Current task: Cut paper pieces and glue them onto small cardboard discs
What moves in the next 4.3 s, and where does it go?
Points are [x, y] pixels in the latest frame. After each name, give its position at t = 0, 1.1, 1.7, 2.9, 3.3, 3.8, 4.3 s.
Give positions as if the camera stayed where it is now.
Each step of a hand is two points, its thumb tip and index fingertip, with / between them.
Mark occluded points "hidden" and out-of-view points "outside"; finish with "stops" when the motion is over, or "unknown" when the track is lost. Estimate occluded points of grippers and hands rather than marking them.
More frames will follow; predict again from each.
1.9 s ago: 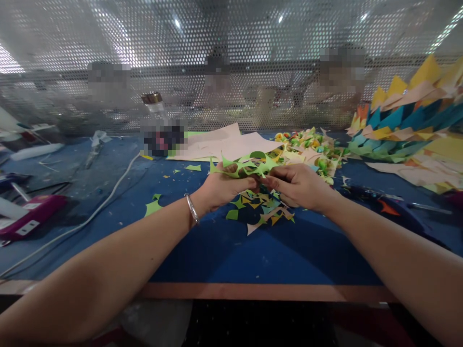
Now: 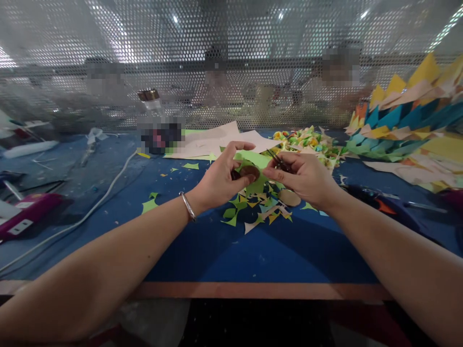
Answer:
green paper sheet: [253, 168] [254, 172] [258, 174] [261, 173] [260, 174] [256, 172] [253, 170]
small dark scissors: [278, 161] [268, 170] [269, 173] hidden hidden hidden hidden
small brown cardboard disc: [248, 173] [253, 167] [257, 169] stops
left hand: [259, 180]/[255, 151] [259, 168]/[252, 171] [263, 172]/[254, 174] [264, 174]/[258, 176] [264, 174]/[260, 176] [266, 177]/[261, 179] [266, 180]/[263, 180]
right hand: [260, 173]/[269, 177] [266, 158]/[272, 182] [266, 159]/[276, 183] [267, 162]/[274, 186] [266, 163]/[275, 186] [266, 165]/[275, 188] [265, 167]/[278, 190]

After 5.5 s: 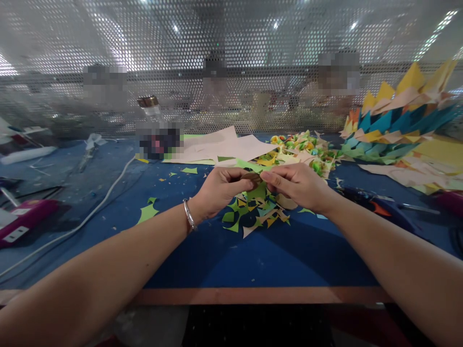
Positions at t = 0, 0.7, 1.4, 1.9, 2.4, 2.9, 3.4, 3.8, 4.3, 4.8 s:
green paper sheet: [252, 173] [251, 171] [251, 170] [252, 170] [252, 171] [256, 177] [242, 141] [205, 145] [224, 154] [224, 154]
small brown cardboard disc: [251, 177] [250, 179] [250, 180] [249, 181] [250, 180] [237, 200] [234, 198] stops
left hand: [257, 186]/[258, 186] [257, 187]/[258, 189] [259, 187]/[260, 188] [256, 188]/[259, 193] [254, 185]/[260, 185] [252, 187]/[250, 185] [239, 153]/[245, 149] [221, 167]/[221, 157] [239, 180]/[238, 170] [249, 188]/[245, 181]
right hand: [259, 174]/[273, 194] [258, 177]/[277, 193] [259, 178]/[275, 195] [258, 179]/[278, 194] [261, 172]/[276, 190] [265, 165]/[279, 183] [270, 159]/[285, 176] [273, 158]/[290, 175] [262, 180]/[284, 188] [264, 175]/[281, 185]

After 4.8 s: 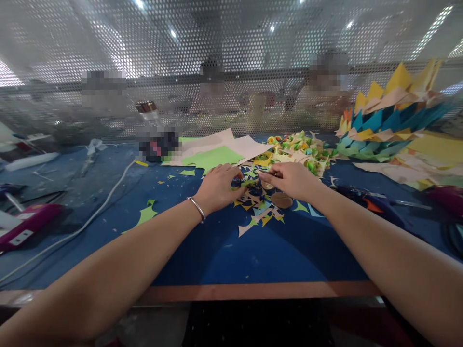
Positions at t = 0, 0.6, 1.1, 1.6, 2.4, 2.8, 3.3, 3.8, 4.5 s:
small dark scissors: [265, 173] [286, 153] [293, 148] [303, 142] [295, 150] [295, 150] [269, 182] [271, 185] [269, 186]
small brown cardboard disc: [227, 197] [227, 197] [227, 197] [227, 197] [227, 197] [227, 197] hidden hidden [210, 212]
left hand: [245, 189]/[241, 182] [255, 187]/[256, 175] [268, 191]/[274, 185] unknown
right hand: [259, 176]/[275, 185] [269, 155]/[286, 168] [275, 147]/[295, 162] [286, 140]/[301, 156] [279, 151]/[296, 163] [279, 151]/[299, 163] [256, 189]/[275, 193] [264, 189]/[274, 189] [265, 191]/[273, 190]

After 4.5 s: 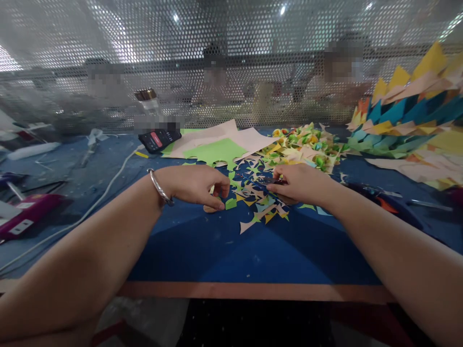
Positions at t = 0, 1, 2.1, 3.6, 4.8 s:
small dark scissors: [273, 181] [275, 186] hidden [283, 198] [283, 198]
small brown cardboard disc: [211, 207] [202, 219] stops
green paper circle: hidden [215, 203] [250, 169] [260, 163] [255, 174]
left hand: [224, 209]/[222, 201] [213, 208]/[216, 197] [261, 178]/[250, 169] [260, 163]/[255, 167] [254, 181]/[253, 183]
right hand: [268, 186]/[278, 185] [276, 180]/[283, 187] [261, 180]/[256, 179] [262, 173]/[267, 176] [260, 180]/[266, 181]

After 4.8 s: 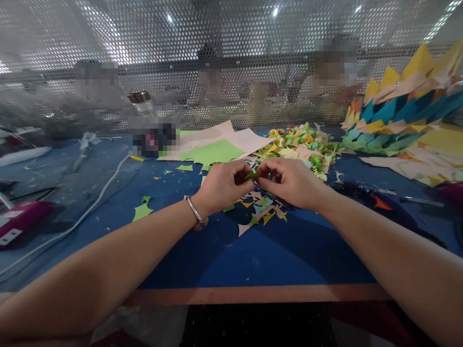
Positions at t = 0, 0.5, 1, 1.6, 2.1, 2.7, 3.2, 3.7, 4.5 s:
left hand: [251, 183]/[250, 185] [248, 189]/[247, 187] [250, 187]/[247, 186] [241, 184]/[239, 186] [250, 187]/[254, 185] [250, 170]/[249, 170] [259, 180]/[259, 177] [255, 179]/[255, 181] [256, 183]/[256, 185]

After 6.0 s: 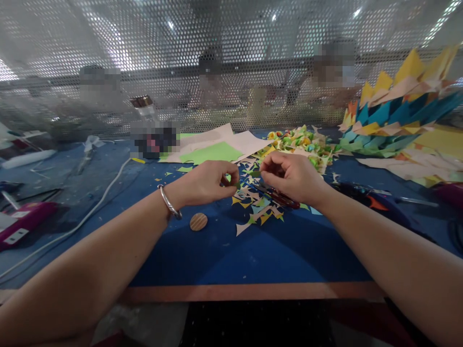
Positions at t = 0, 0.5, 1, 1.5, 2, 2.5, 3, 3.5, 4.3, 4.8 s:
small green paper piece: [229, 178] [251, 175] [250, 177] [249, 175] [251, 176] [251, 177] [253, 175] [252, 175] stops
left hand: [234, 190]/[234, 191] [249, 187]/[250, 183] [251, 179]/[242, 169] [249, 175]/[237, 168] [249, 176]/[235, 171] [249, 176]/[236, 171] [252, 178]/[243, 164] [250, 175]/[242, 163] [250, 178]/[241, 167] [247, 180]/[246, 176]

